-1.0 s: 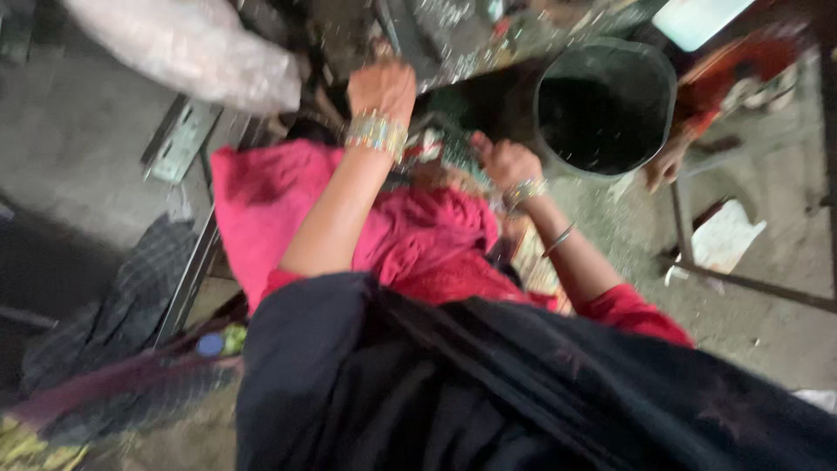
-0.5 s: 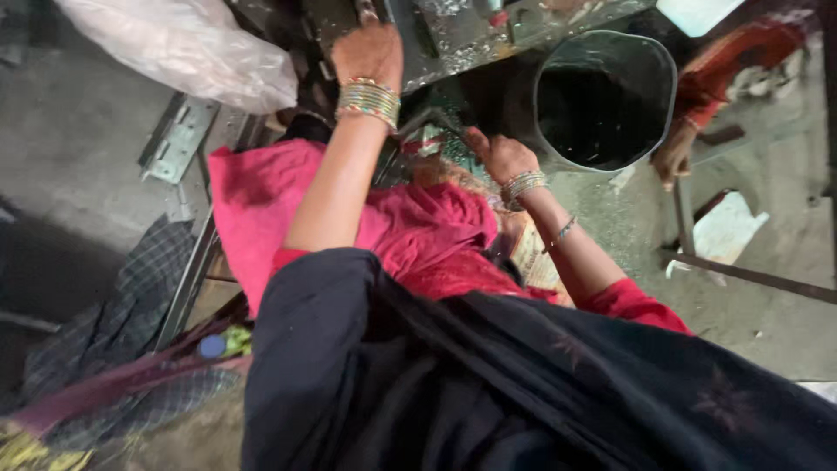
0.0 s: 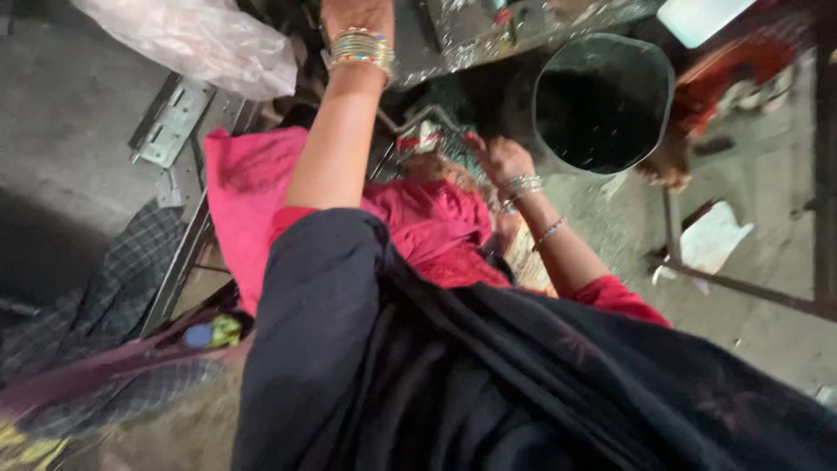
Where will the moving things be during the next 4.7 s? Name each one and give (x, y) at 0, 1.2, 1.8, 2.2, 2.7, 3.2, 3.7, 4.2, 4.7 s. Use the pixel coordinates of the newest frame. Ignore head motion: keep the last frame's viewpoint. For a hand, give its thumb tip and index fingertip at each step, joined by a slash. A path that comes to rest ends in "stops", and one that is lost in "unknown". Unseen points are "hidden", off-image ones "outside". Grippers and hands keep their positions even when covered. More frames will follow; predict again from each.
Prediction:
bent metal lever handle: (434, 111) (432, 76) (438, 84) (441, 89) (444, 96) (442, 94) (442, 97) (441, 100) (434, 112)
steel hinge plate with holes: (171, 119) (173, 91) (402, 32) (399, 27) (401, 27) (402, 23) (401, 16) hidden hidden
left hand: outside (166, 107)/(122, 91) (429, 77)/(421, 58) (405, 63)/(397, 63) (403, 49)/(396, 61) (397, 56)/(389, 63) (391, 40)/(383, 39) (377, 0)/(375, 17) unknown
right hand: (462, 146)/(476, 141) (498, 58)/(514, 67) (466, 90)/(493, 82) (465, 110)/(485, 102) (468, 125)/(495, 128) (464, 126)/(493, 128) (466, 134)/(495, 140) (465, 128)/(493, 132) (460, 145)/(482, 153)

